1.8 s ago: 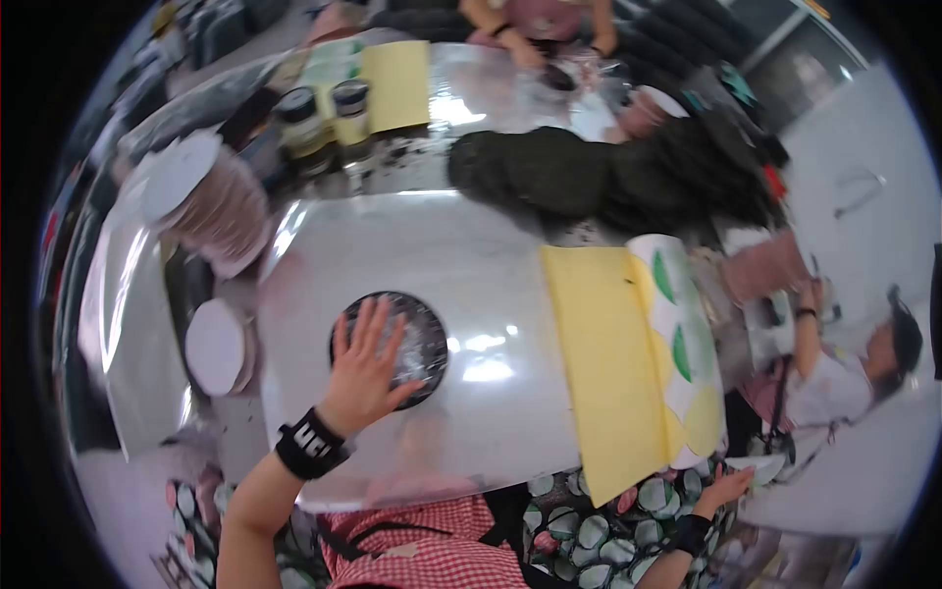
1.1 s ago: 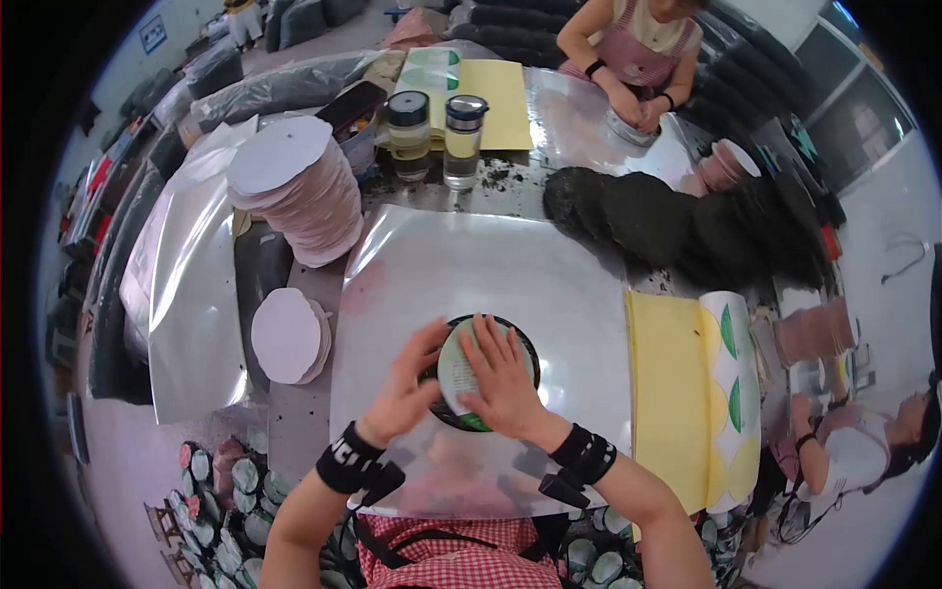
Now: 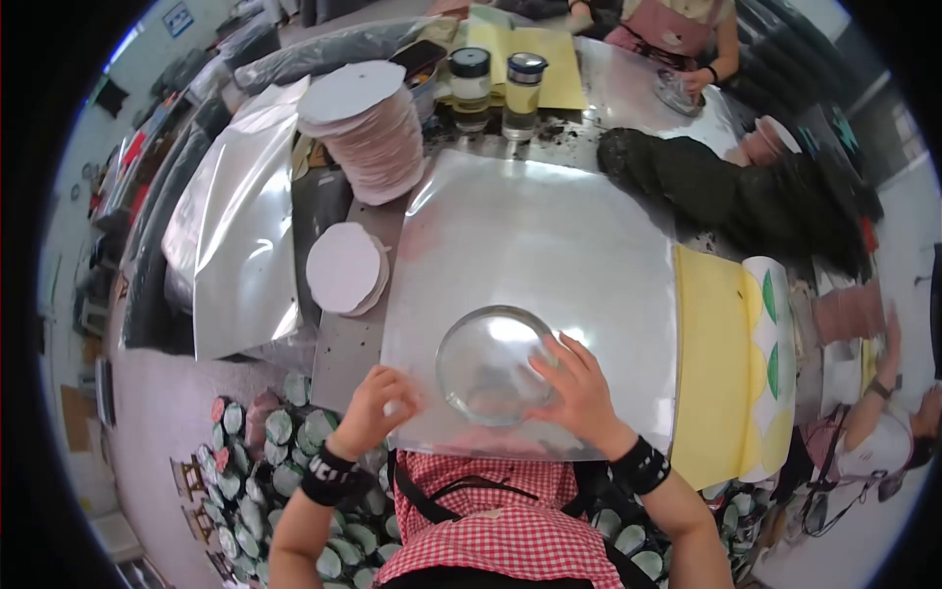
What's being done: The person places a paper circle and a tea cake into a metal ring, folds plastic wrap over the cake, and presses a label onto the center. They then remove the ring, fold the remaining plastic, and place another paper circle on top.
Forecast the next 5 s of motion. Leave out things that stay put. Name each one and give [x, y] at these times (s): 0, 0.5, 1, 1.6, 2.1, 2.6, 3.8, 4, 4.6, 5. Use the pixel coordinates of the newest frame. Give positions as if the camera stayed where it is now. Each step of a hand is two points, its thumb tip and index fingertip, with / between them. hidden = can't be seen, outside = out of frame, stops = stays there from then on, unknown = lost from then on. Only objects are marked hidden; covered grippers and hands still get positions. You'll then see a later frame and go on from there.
metal ring: [499, 365] [443, 435] [551, 297] stops
dark round tea cake: [692, 180] [692, 180] [692, 180] [692, 180] [530, 289] [535, 292] [557, 300] stops
white paper circle: [343, 267] [343, 267] [346, 260] [548, 269] hidden hidden hidden hidden hidden hidden
clear plastic sheet: [533, 302] [547, 305] [537, 305] [537, 305] [537, 305] [537, 305] [542, 307] [543, 311] [552, 287] [549, 297]
left hand: [416, 414]/[410, 404] [415, 366]/[420, 360] [359, 303]/[352, 278] [531, 334]/[543, 293] [532, 313]/[536, 239] [514, 319]/[523, 269] [476, 392]/[466, 328] [556, 359]/[549, 304] [566, 318]/[551, 248] [573, 317]/[551, 243]
right hand: [529, 401]/[531, 368] [493, 480]/[493, 458] [568, 486]/[566, 464] [710, 209]/[718, 179] [540, 324]/[560, 255] [547, 294]/[552, 270] [671, 343]/[679, 335] [548, 367]/[593, 306] [559, 304]/[562, 275] [568, 307]/[548, 288]

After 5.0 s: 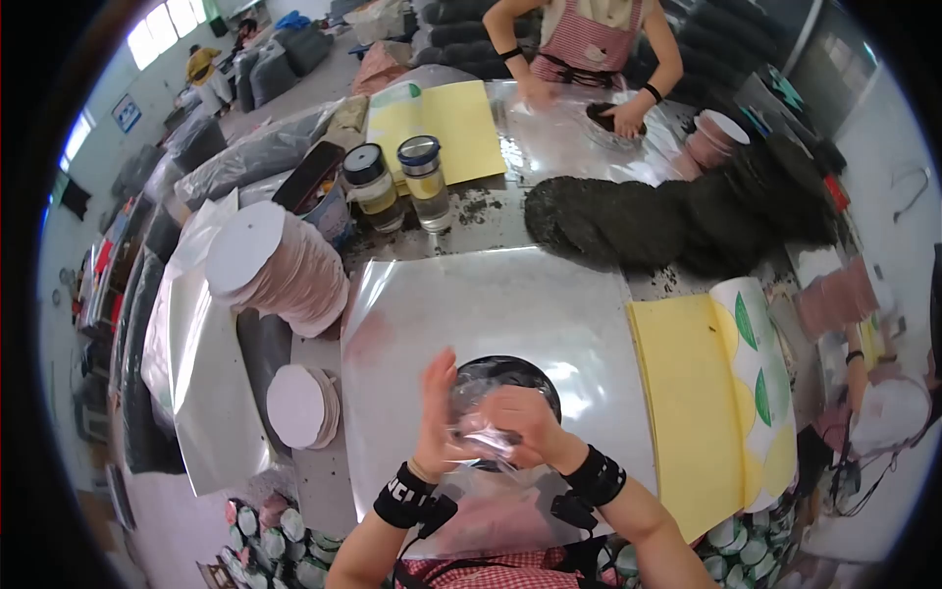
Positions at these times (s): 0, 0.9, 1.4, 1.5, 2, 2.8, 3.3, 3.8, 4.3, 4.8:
metal ring: [502, 411] [502, 411] [502, 411] [502, 411] [502, 411] [498, 414] [510, 480] [480, 502] [419, 551] [482, 406]
dark round tea cake: [502, 409] [502, 409] [502, 409] [502, 409] [502, 409] [502, 409] [465, 432] hidden hidden hidden
round green label: hidden [768, 392] [768, 392] [770, 381] [726, 388] [493, 418] [467, 426] hidden hidden hidden
clear plastic sheet: [486, 412] [504, 410] [499, 413] [499, 413] [499, 413] [499, 413] [471, 425] hidden hidden hidden
left hand: [502, 448]/[468, 369] [519, 438]/[509, 384] [522, 444]/[509, 386] unknown
right hand: [495, 438]/[472, 420] [515, 423]/[512, 415] [749, 410]/[764, 402] [754, 413]/[763, 407] [663, 432]/[682, 410] [459, 443]/[449, 396] [467, 441]/[486, 391] [515, 528]/[516, 499] [477, 570]/[479, 551] [553, 582]/[546, 566]

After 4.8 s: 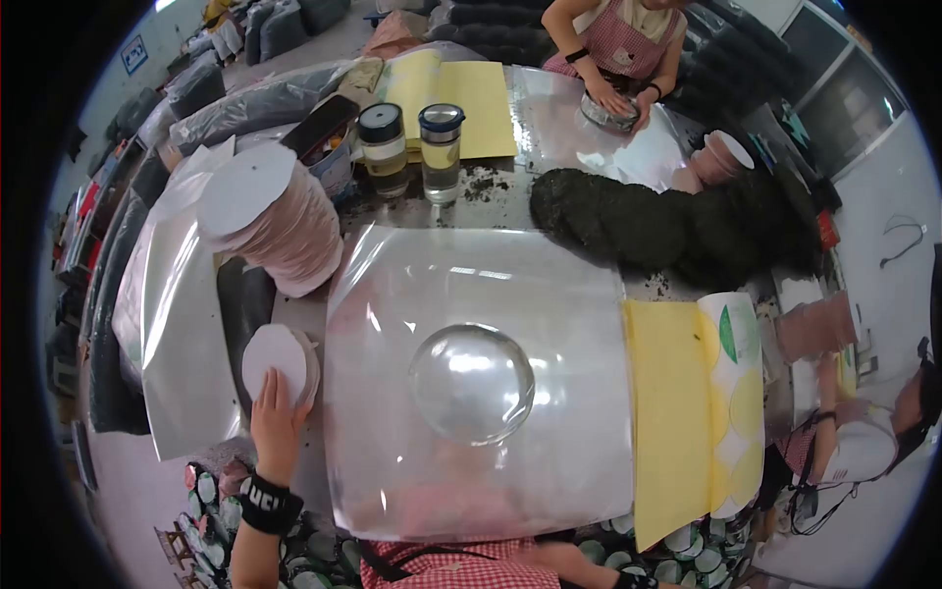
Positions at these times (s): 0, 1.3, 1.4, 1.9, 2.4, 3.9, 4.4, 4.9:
dark round tea cake: [642, 227] [470, 376] [473, 381] [474, 378] [476, 391] stops
clear plastic sheet: [478, 383] [478, 383] [478, 383] [480, 406] [474, 396] [478, 375] [477, 389] [477, 391]
left hand: [294, 398]/[278, 374] [447, 409]/[458, 339] [451, 411]/[461, 340] [416, 495]/[415, 481] [492, 463]/[477, 409] [468, 391]/[466, 367] [485, 415]/[483, 367] [491, 415]/[487, 365]
right hand: [529, 571]/[523, 555] [487, 379]/[484, 339] [487, 371]/[486, 341] [478, 417]/[492, 346] [585, 435]/[616, 410] [474, 390]/[478, 385] [489, 410]/[486, 399] [666, 347]/[679, 333]

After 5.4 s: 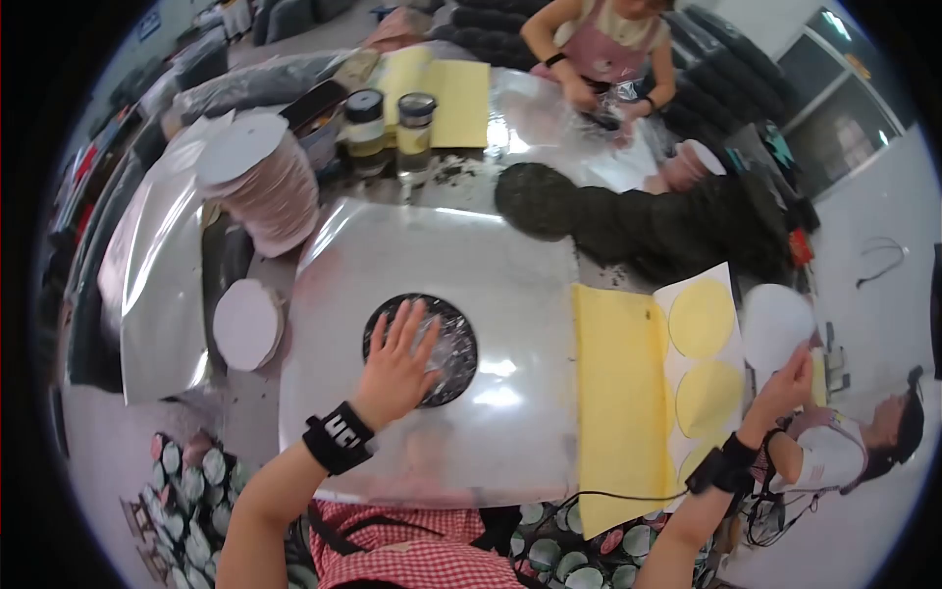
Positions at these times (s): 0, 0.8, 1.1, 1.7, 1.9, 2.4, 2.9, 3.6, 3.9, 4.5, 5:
metal ring: [421, 350] [417, 348] [434, 350] [390, 414] [391, 413] [335, 481] [421, 345] stops
dark round tea cake: [536, 200] [536, 200] [536, 200] [536, 200] [536, 200] [536, 200] [536, 200] [514, 191] [419, 335] stops
round green label: [777, 328] [413, 342] [422, 351] hidden hidden hidden hidden hidden hidden hidden hidden
white paper circle: hidden [245, 323] [245, 323] [245, 323] [245, 323] [245, 323] [244, 318] [420, 327] hidden hidden hidden
left hand: [438, 372]/[435, 322] [401, 364]/[401, 320] [383, 358]/[384, 323] [341, 438]/[339, 416] [312, 477]/[307, 468] [296, 437]/[293, 431] [262, 356]/[251, 331] [408, 383]/[412, 363] [387, 392]/[388, 356] [409, 370]/[420, 303] [367, 505]/[369, 488]
right hand: [798, 347]/[790, 344] [392, 362]/[406, 303] [387, 376]/[381, 327] [400, 418]/[398, 391] [420, 464]/[424, 418] [391, 503]/[390, 479] [473, 534]/[457, 520] [544, 266]/[533, 233] [439, 406]/[441, 347] [438, 336]/[442, 304] [433, 363]/[442, 323]

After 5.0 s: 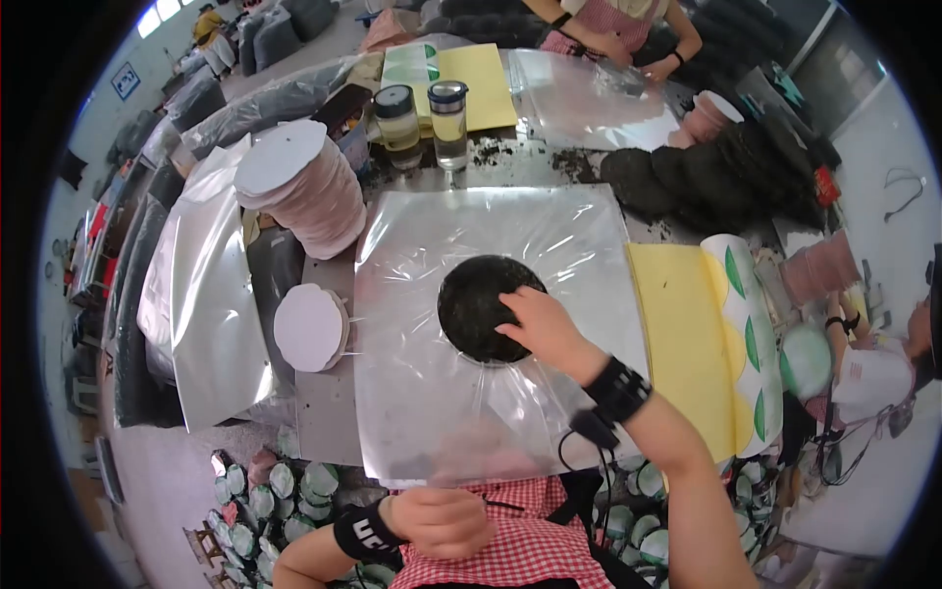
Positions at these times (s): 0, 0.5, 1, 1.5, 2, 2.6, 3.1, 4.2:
round green label: hidden hidden hidden hidden [766, 413] [766, 413] [774, 406] [637, 315]
clear plastic sheet: [497, 333] [503, 333] [495, 295] [486, 293] [503, 319] [492, 321] stops
left hand: [462, 482]/[464, 463] [519, 374]/[493, 348] [465, 333]/[445, 306] [499, 325]/[467, 287] [493, 337]/[498, 301] [501, 362]/[506, 312] [500, 364]/[507, 314] [511, 362]/[506, 319]
right hand: [509, 333]/[512, 294] [660, 352]/[661, 338] [472, 321]/[479, 290] [494, 282]/[492, 244] [514, 365]/[501, 337] [524, 358]/[524, 351] [755, 426]/[762, 421] [630, 373]/[641, 361]

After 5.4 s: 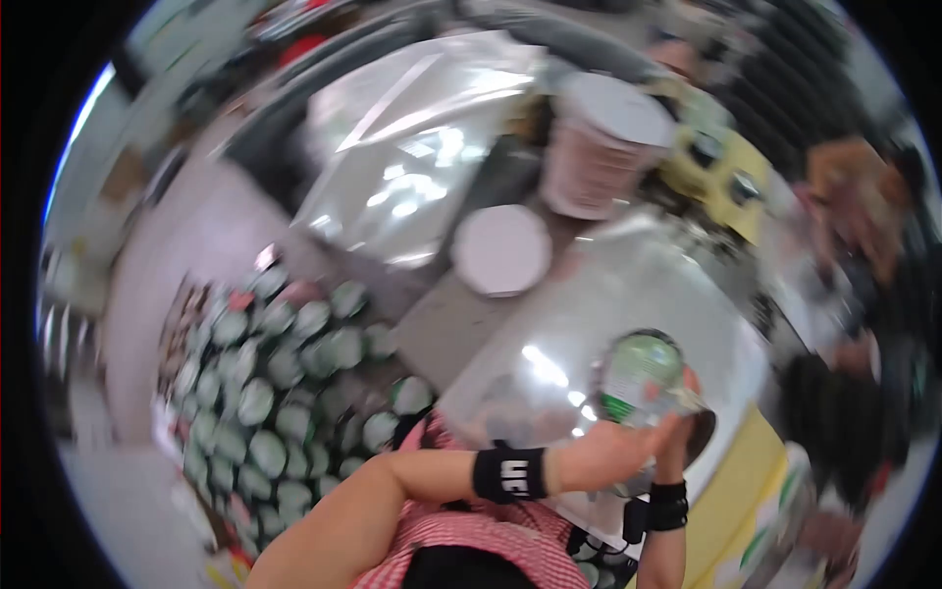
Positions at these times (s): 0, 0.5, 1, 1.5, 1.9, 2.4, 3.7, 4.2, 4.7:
metal ring: [670, 427] [586, 416] [540, 465] [649, 375] stops
dark round tea cake: hidden hidden hidden hidden [821, 390] [808, 370] [733, 350] [653, 374] [651, 373]
white paper circle: [502, 247] [502, 247] [502, 247] [502, 247] [507, 239] [510, 241] [676, 384] hidden hidden
clear plastic sheet: hidden [622, 350] [620, 361] [614, 379] [614, 379] [614, 379] [614, 379] [614, 379] [624, 381]
left hand: [637, 451]/[672, 415] [526, 411]/[531, 388] [499, 405]/[503, 399] [518, 342]/[521, 315] [484, 279]/[493, 254] [486, 285]/[496, 258] [629, 385]/[647, 376] [633, 365]/[654, 338] [569, 448]/[583, 425]
right hand: [644, 387]/[679, 368] [589, 449]/[603, 422] [547, 517]/[561, 507] [580, 494]/[602, 473] [788, 441]/[829, 417] [783, 395]/[803, 373] [704, 425]/[714, 406] [661, 382]/[681, 355] [628, 402]/[671, 361]

